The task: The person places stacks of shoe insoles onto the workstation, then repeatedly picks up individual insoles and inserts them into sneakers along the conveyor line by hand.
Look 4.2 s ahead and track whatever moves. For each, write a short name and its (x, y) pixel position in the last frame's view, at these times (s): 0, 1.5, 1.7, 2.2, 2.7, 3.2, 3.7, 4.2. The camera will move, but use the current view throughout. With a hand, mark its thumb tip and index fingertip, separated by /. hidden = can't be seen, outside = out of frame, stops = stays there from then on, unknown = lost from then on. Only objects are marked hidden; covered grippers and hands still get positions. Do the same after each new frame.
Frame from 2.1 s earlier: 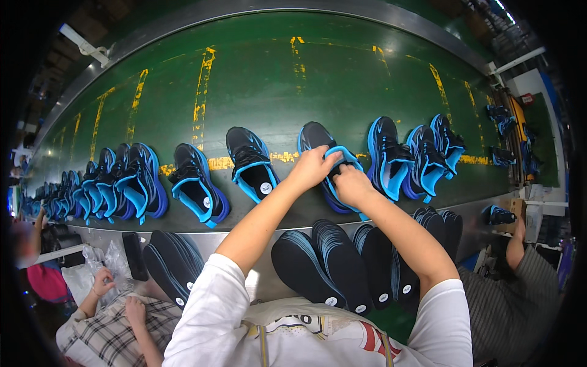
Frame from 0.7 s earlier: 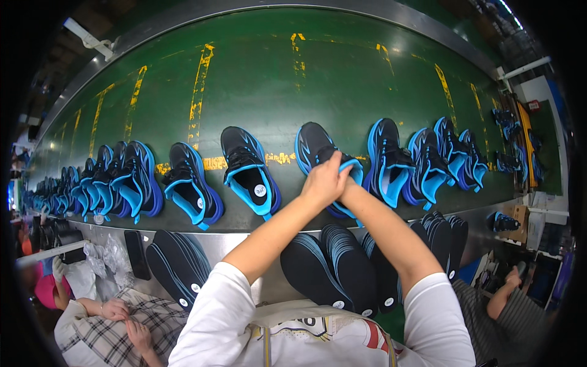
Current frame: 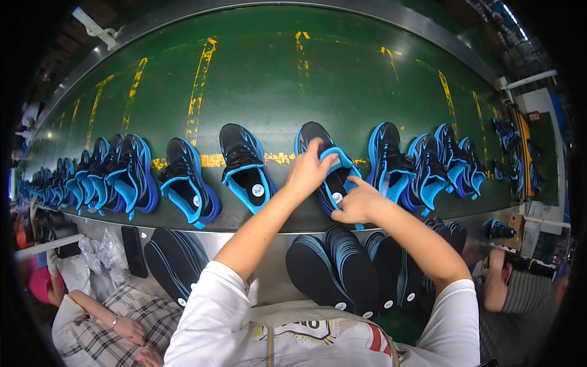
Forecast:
black and blue sneaker: (390, 167) (385, 171) (376, 178) (370, 177) (371, 175) (371, 174) (367, 175) (373, 177)
black insole with blue underside: (385, 271) (417, 283) (449, 261) (427, 226) (402, 190) (391, 184) (382, 185) (391, 190)
left hand: (335, 157)/(322, 144) (394, 161)/(390, 147) (390, 158)/(368, 154) (382, 154)/(364, 156) (384, 156)/(367, 156) (384, 156)/(367, 158) (385, 160)/(364, 163) (379, 159)/(371, 144)
right hand: (333, 212)/(348, 208) (393, 295)/(398, 289) (425, 255)/(421, 257) (402, 210)/(402, 219) (380, 195)/(383, 187) (376, 192)/(376, 191) (371, 199)/(372, 193) (380, 215)/(381, 206)

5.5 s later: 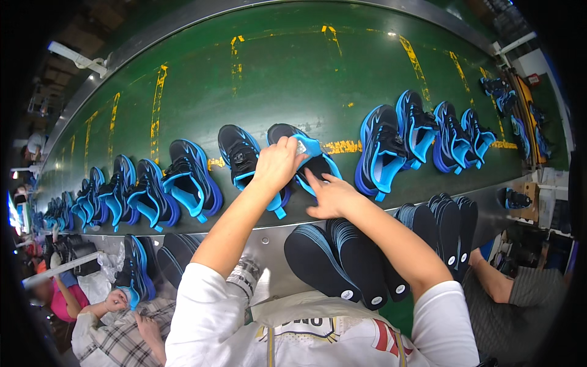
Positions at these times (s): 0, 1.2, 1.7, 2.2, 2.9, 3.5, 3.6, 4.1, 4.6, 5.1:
black and blue sneaker: (381, 151) (381, 151) (381, 151) (380, 151) (370, 155) stops
black insole with blue underside: (361, 265) (361, 265) (365, 248) (390, 242) (370, 159) (369, 155) (370, 155) stops
left hand: (306, 156)/(291, 147) (295, 149)/(289, 147) (293, 115)/(290, 127) (393, 145)/(393, 128) (378, 128)/(362, 137) (383, 132)/(368, 136) (384, 135)/(368, 133) (381, 137)/(363, 135) (377, 136)/(365, 138) (391, 140)/(376, 131)
right hand: (310, 210)/(310, 172) (334, 229)/(331, 209) (345, 295)/(358, 279) (420, 268)/(425, 253) (392, 172)/(392, 171) (379, 167)/(380, 166) (380, 171)/(383, 165) (383, 179)/(382, 177) (376, 175)/(374, 171) (366, 167)/(357, 154)

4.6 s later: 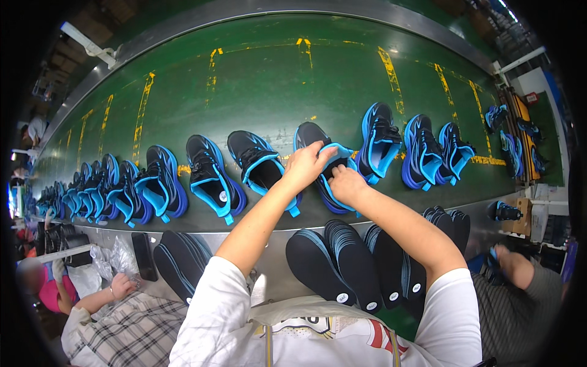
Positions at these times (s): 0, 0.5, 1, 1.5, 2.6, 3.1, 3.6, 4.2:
black insole with blue underside: (333, 171) (333, 172) (334, 173) (335, 175) (344, 185) stops
left hand: (332, 149)/(322, 152) (346, 154)/(332, 145) (349, 158)/(337, 144) (334, 148)/(328, 140) (327, 183)/(332, 170) (316, 141)/(308, 137) (303, 175)/(306, 176) (290, 282)/(283, 276)
right hand: (336, 189)/(336, 185) (326, 181)/(320, 168) (321, 169)/(319, 160) (329, 209)/(339, 194) (350, 237)/(342, 226) (338, 211)/(335, 206) (394, 252)/(395, 242) (384, 277)/(399, 252)

